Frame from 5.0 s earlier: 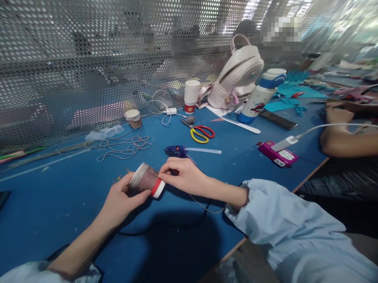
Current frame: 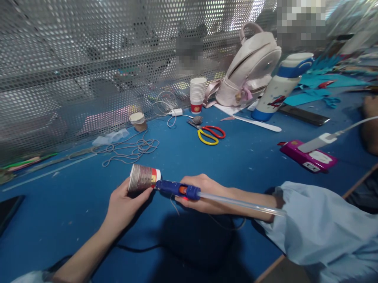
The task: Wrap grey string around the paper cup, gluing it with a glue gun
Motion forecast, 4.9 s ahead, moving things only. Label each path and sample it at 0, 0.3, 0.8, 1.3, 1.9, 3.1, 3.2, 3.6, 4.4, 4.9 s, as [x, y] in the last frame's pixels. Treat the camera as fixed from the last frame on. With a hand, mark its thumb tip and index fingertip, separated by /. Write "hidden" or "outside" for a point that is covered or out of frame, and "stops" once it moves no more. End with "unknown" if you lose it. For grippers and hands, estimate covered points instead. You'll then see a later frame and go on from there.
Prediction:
string-wrapped red and white paper cup: [144, 178] [144, 179] [145, 179] [145, 180] [145, 180] [148, 183] [149, 184] [146, 182] [146, 186] [150, 189]
blue hot glue gun: [178, 189] [181, 183] [181, 187] [181, 188] [180, 194] [191, 154] [185, 154] [186, 158] stops
left hand: [152, 187]/[148, 181] [152, 188]/[150, 181] [151, 190]/[148, 182] [152, 190]/[149, 183] [151, 190]/[149, 184] [153, 194]/[151, 187] [153, 195]/[151, 187] [150, 189]/[147, 184] [154, 189]/[151, 184] [158, 197]/[156, 189]
right hand: [177, 199]/[181, 196] [178, 191]/[185, 192] [179, 196]/[184, 195] [179, 197]/[184, 196] [178, 203]/[184, 200] [182, 161]/[186, 171] [179, 159]/[183, 164] [198, 168]/[209, 170] [162, 186]/[162, 186] [161, 185]/[162, 186]

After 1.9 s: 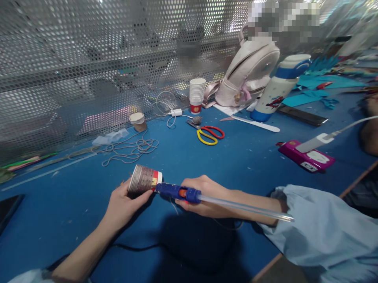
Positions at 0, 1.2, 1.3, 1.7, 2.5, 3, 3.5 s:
string-wrapped red and white paper cup: [145, 179] [147, 183] [148, 183] [145, 181] [145, 185] [149, 189] [149, 188]
blue hot glue gun: [179, 193] [189, 153] [184, 154] [184, 157] stops
grey string with a trailing end: [219, 223] [219, 223] [219, 223] [219, 223] [210, 213] stops
left hand: [150, 190]/[148, 183] [152, 193]/[151, 186] [152, 194]/[151, 187] [149, 189]/[147, 184] [153, 189]/[150, 184] [157, 196]/[155, 188] [159, 197]/[157, 189]
right hand: [177, 202]/[183, 200] [181, 161]/[185, 171] [178, 159]/[183, 164] [197, 168]/[208, 169] [161, 185]/[161, 185] stops

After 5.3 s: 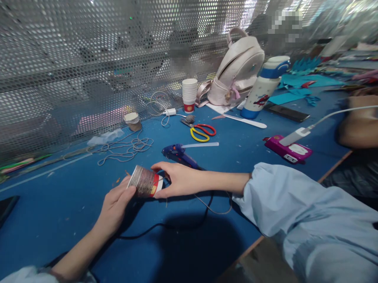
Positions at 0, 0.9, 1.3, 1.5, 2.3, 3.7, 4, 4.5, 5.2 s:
string-wrapped red and white paper cup: [145, 182] [140, 176] [136, 174] [137, 174] [142, 176] stops
blue hot glue gun: [177, 153] [177, 153] [175, 148] [176, 146] [175, 151] [174, 177] [174, 182] [178, 173] [176, 186]
grey string with a trailing end: [203, 202] [206, 205] [190, 189] stops
left hand: [134, 186]/[145, 187] [147, 184]/[140, 180] [144, 180]/[136, 176] [145, 181]/[138, 177] [150, 182]/[143, 179] [150, 182]/[143, 181] [150, 183]/[143, 180] stops
right hand: [154, 196]/[149, 171] [157, 187]/[154, 178] [178, 167]/[189, 173] [183, 153]/[198, 161] [177, 157]/[180, 158] [176, 186]/[176, 183] [177, 189]/[176, 185] [176, 183]/[179, 181] [177, 196]/[177, 190]

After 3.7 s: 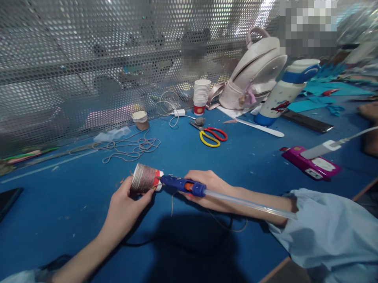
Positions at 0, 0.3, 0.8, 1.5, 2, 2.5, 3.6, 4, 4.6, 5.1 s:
string-wrapped red and white paper cup: [146, 178] [146, 179] [147, 179] [147, 178] [149, 180] [149, 181] [145, 176] [148, 183] stops
blue hot glue gun: [183, 185] [183, 190] [187, 182] [183, 195] [190, 174] [182, 151] stops
left hand: [155, 186]/[147, 184] [155, 187]/[147, 183] [154, 189]/[149, 182] [154, 189]/[149, 181] [154, 191]/[150, 183] [156, 191]/[152, 182] [151, 187]/[145, 183] [158, 192]/[153, 185] [159, 195]/[153, 189] [157, 195]/[153, 190]
right hand: [183, 194]/[183, 189] [184, 197]/[182, 192] [183, 191]/[187, 189] [184, 204]/[183, 198] [184, 184]/[193, 186] [179, 157]/[181, 160] [162, 191]/[166, 193] [161, 188]/[160, 190] [162, 185]/[162, 189] [163, 183]/[164, 187]

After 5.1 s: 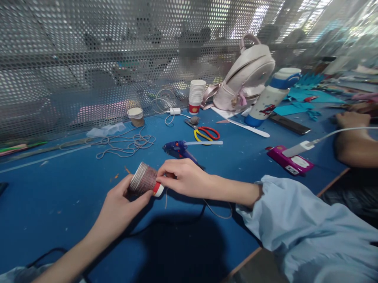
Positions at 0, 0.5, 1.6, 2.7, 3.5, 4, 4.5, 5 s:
string-wrapped red and white paper cup: [146, 180] [147, 180] [148, 180] [150, 175] [152, 171] [149, 172] stops
grey string with a trailing end: [209, 206] [208, 205] [208, 204] [210, 208] [215, 212] stops
left hand: [152, 189]/[148, 184] [151, 190]/[147, 187] [146, 192]/[146, 188] [147, 187]/[151, 179] [140, 185]/[144, 185] [143, 183]/[148, 181] [145, 185]/[149, 187] [121, 201]/[126, 202]
right hand: [159, 178]/[159, 181] [159, 177]/[161, 179] [161, 173]/[162, 177] [152, 186]/[157, 171] [158, 170]/[162, 174] [153, 176]/[159, 173] [151, 183]/[157, 174] [154, 172]/[158, 178]

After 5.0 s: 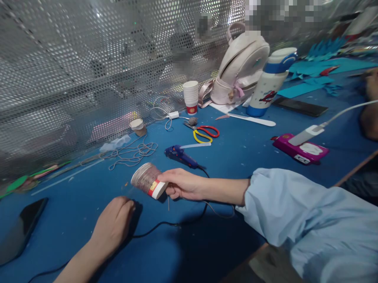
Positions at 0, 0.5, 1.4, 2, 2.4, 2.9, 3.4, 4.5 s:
left hand: [131, 206]/[136, 206] [124, 201]/[124, 206] [150, 199]/[154, 199] [145, 197]/[148, 203] [141, 218]/[144, 224] [135, 199]/[139, 202] [140, 193]/[145, 195] [148, 200]/[152, 201]
right hand: [155, 178]/[160, 183] [155, 187]/[157, 179] [154, 198]/[158, 179] [154, 199]/[157, 179] [156, 184]/[159, 172] [154, 187]/[158, 182] [151, 191]/[157, 184] [153, 196]/[157, 181]

